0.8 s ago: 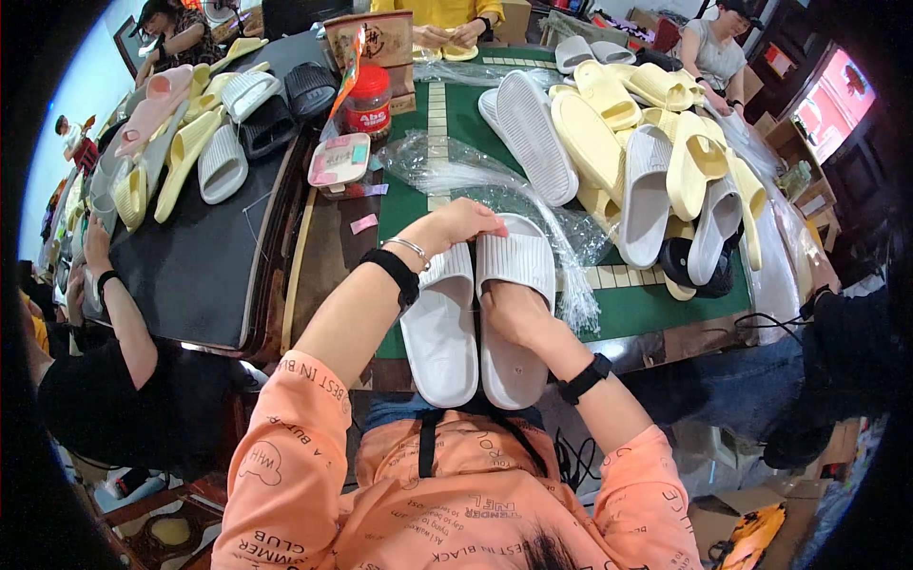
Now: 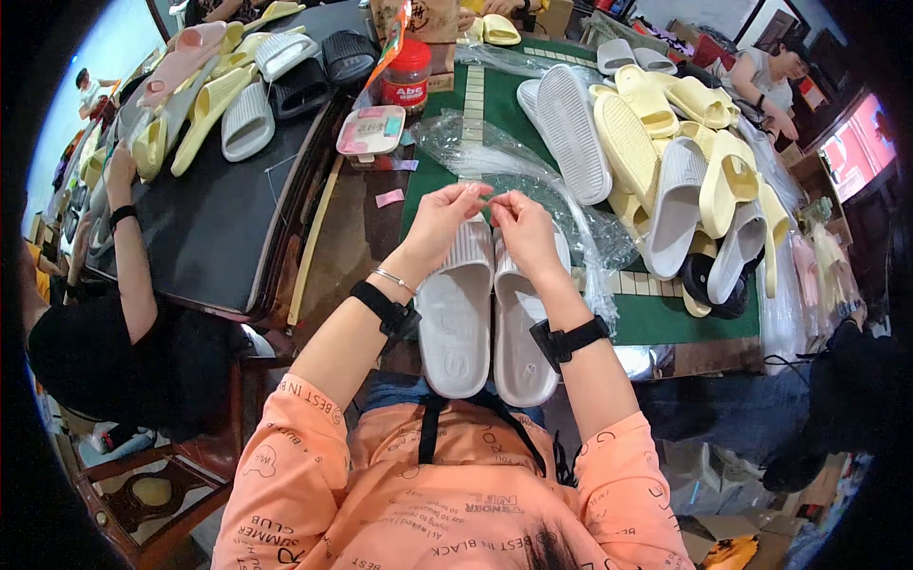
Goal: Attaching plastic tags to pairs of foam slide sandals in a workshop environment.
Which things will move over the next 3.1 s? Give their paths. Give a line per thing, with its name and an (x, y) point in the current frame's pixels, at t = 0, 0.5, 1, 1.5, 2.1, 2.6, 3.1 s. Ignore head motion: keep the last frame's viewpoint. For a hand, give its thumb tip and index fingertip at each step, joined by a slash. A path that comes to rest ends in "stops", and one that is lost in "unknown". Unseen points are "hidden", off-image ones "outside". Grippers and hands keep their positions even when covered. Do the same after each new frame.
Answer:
pair of light grey slide sandals: (492, 306) (492, 306) (492, 306) (492, 306) (492, 306) (491, 302) (525, 273)
left hand: (476, 188)/(490, 191) (475, 191)/(482, 191) (476, 192)/(483, 192) (480, 196)/(488, 196) (486, 203)/(493, 203) (445, 179)/(442, 163) (257, 91)/(261, 85)
right hand: (495, 207)/(494, 208) (503, 198)/(503, 202) (500, 201)/(501, 205) (496, 200)/(492, 206) (494, 202)/(491, 209) (519, 310)/(523, 286) (538, 315)/(557, 276)

